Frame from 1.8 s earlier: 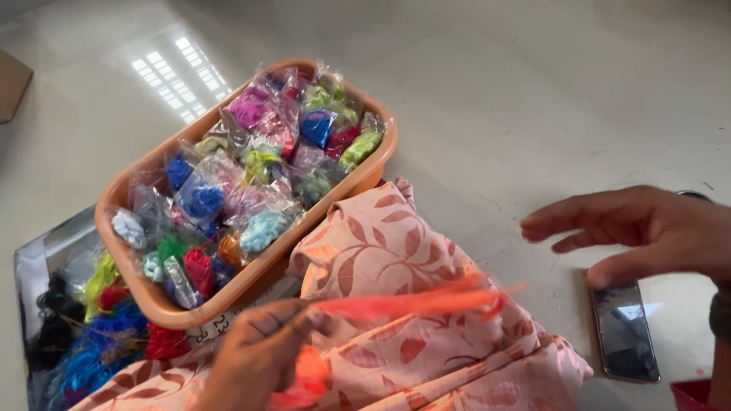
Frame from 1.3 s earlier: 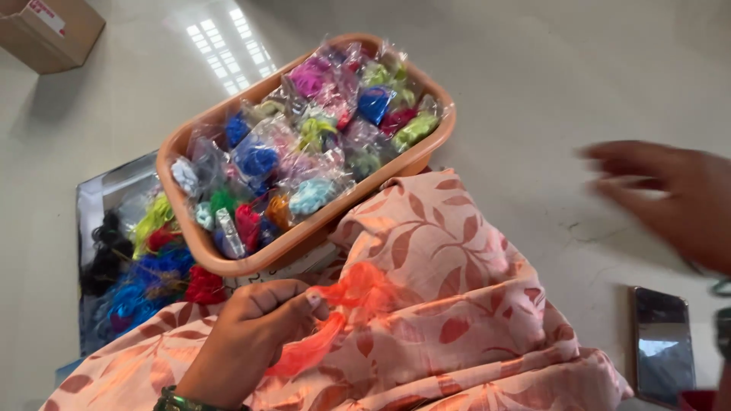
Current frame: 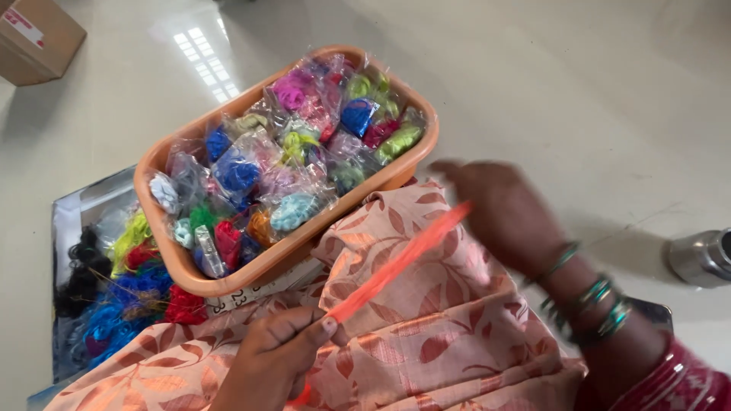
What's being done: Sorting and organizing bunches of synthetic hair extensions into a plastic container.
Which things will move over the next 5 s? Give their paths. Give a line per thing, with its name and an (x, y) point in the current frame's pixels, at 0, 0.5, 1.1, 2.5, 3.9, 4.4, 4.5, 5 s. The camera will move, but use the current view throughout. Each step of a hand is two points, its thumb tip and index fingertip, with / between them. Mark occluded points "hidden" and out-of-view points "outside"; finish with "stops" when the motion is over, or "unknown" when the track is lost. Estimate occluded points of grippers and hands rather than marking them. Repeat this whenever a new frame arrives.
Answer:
orange synthetic hair bunch: (371, 285) (368, 304) (364, 325) (347, 311) (352, 276) (356, 275) (357, 275) (363, 285)
left hand: (325, 323)/(337, 343) (311, 323)/(325, 341) (296, 323)/(307, 353) (322, 322)/(327, 349) (330, 290)/(341, 310) (321, 294)/(332, 314) (321, 294)/(332, 313) (332, 303)/(324, 280)
right hand: (470, 202)/(432, 168) (513, 228)/(492, 199) (585, 217)/(582, 187) (354, 325)/(344, 316) (381, 305)/(330, 234) (435, 233)/(435, 254) (440, 225)/(438, 247) (441, 218)/(440, 246)

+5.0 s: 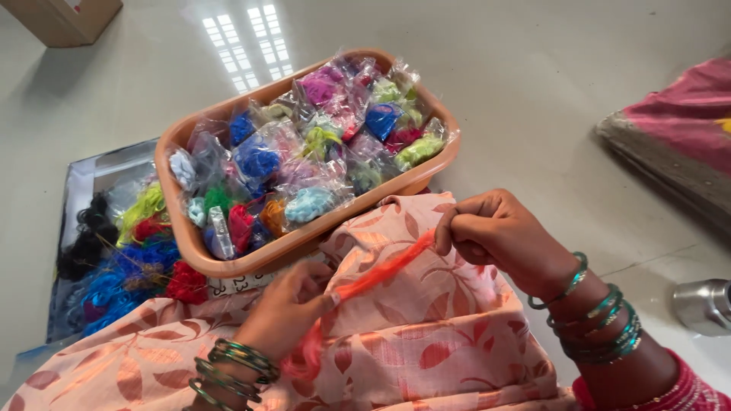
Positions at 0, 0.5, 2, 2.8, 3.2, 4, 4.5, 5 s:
orange synthetic hair bunch: (365, 282) (376, 266) (360, 269) (361, 276) (361, 277) (325, 260) (324, 258) (352, 270)
left hand: (333, 295)/(327, 273) (364, 280)/(382, 294) (342, 273)/(365, 295) (366, 288)/(368, 278) (358, 286)/(353, 256) (303, 259)/(320, 258) (315, 258)/(326, 266) (341, 273)/(355, 261)
right hand: (452, 226)/(448, 253) (445, 226)/(430, 249) (381, 295)/(366, 289) (391, 304)/(397, 286) (394, 267)/(386, 285) (344, 260)/(332, 257) (334, 282)/(327, 247) (372, 265)/(368, 257)

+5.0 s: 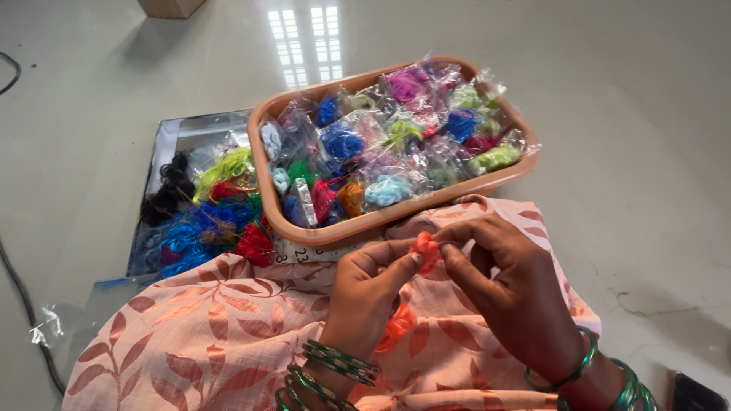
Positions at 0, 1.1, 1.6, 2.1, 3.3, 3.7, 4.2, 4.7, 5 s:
orange synthetic hair bunch: (425, 253) (470, 277) (477, 283) (500, 292) (487, 287) (475, 259) (390, 175) (330, 222) (292, 255)
left hand: (416, 254)/(427, 246) (471, 283)/(474, 275) (456, 274)/(459, 254) (479, 300)/(481, 297) (466, 286)/(464, 286) (476, 281)/(473, 253) (384, 247)/(368, 219) (315, 276)/(277, 191) (343, 248)/(306, 178)
right hand: (448, 251)/(442, 244) (488, 291)/(464, 250) (477, 300)/(463, 268) (525, 303)/(507, 289) (512, 308)/(502, 264) (518, 248)/(507, 237) (408, 101)/(391, 83) (319, 129)/(301, 125) (285, 246)/(248, 244)

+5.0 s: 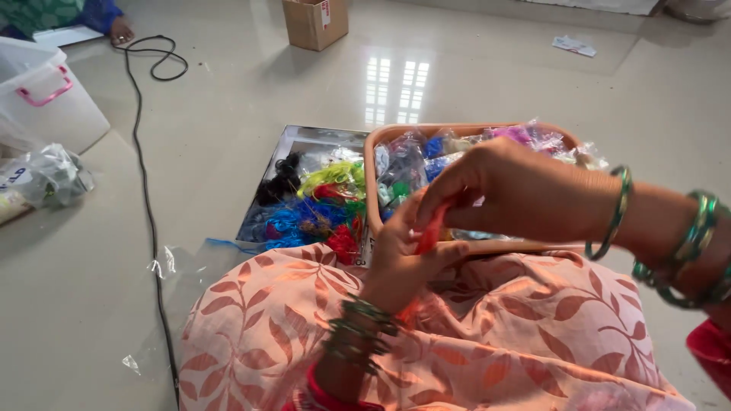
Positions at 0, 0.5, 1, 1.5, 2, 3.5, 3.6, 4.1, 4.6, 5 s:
orange synthetic hair bunch: (428, 240) (494, 210) (517, 233) (501, 185) (500, 178) (553, 255) (543, 254) (475, 275) (508, 302) (489, 264)
left hand: (464, 248)/(442, 186) (413, 270)/(412, 260) (443, 229)/(434, 163) (420, 248)/(416, 233) (469, 218)/(471, 202) (530, 276)/(537, 293) (494, 267)/(501, 285) (429, 228)/(445, 236) (459, 292)/(460, 305) (427, 292)/(427, 258)
right hand: (442, 226)/(412, 218) (579, 138)/(557, 115) (502, 181)/(482, 167) (602, 108)/(595, 90) (550, 132)/(544, 116) (634, 235)/(620, 217) (662, 239)/(647, 234) (548, 376)/(525, 349) (605, 314)/(611, 312) (525, 196)/(522, 198)

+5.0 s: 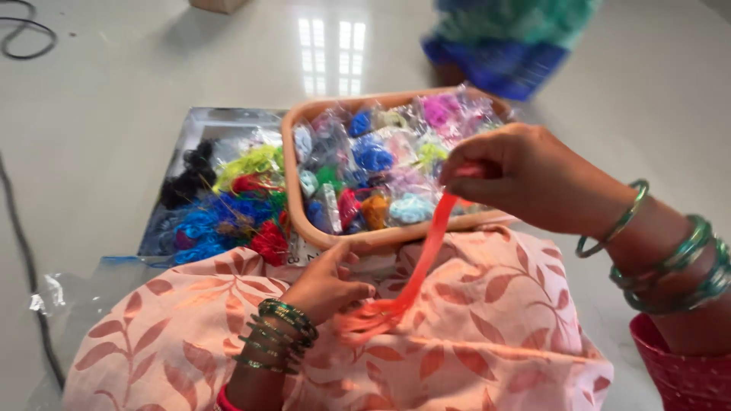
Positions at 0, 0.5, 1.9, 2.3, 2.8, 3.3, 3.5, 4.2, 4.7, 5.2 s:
orange synthetic hair bunch: (423, 265) (357, 237) (382, 215) (386, 252) (340, 219) (352, 224) (353, 218) (374, 226) (374, 227) (372, 233)
left hand: (369, 289)/(367, 250) (413, 246)/(365, 154) (323, 204)/(337, 218) (365, 218)/(408, 255) (314, 197)/(362, 210) (362, 229)/(374, 228) (362, 229)/(371, 223) (362, 224)/(372, 218) (355, 225)/(360, 220) (356, 225)/(375, 223)
right hand: (453, 183)/(451, 184) (356, 209)/(345, 193) (493, 265)/(462, 242) (413, 172)/(400, 163) (369, 213)/(354, 212) (376, 224)/(365, 238) (377, 226)/(370, 235) (394, 218)/(387, 225) (403, 211)/(392, 206) (423, 205)/(402, 187)

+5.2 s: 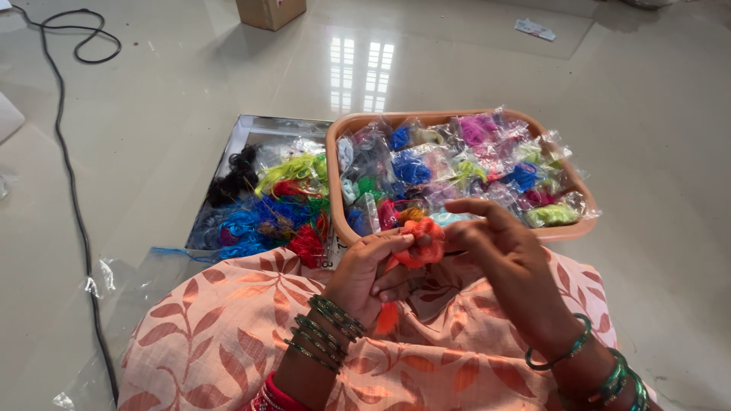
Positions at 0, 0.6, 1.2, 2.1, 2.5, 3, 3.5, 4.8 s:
orange synthetic hair bunch: (418, 244) (432, 243) (437, 242) (436, 283) (428, 264) (434, 259) (432, 258) (413, 275)
left hand: (403, 235)/(421, 235) (409, 240)/(420, 237) (426, 256)/(410, 224) (418, 236)/(457, 289) (413, 237)/(443, 263) (430, 261)/(427, 247) (420, 243)/(437, 250) (393, 244)/(395, 239)
right hand: (472, 222)/(450, 203) (464, 232)/(450, 226) (526, 193)/(503, 206) (460, 253)/(448, 241) (457, 267)/(424, 249) (456, 253)/(434, 241) (449, 264)/(449, 221) (425, 293)/(419, 272)

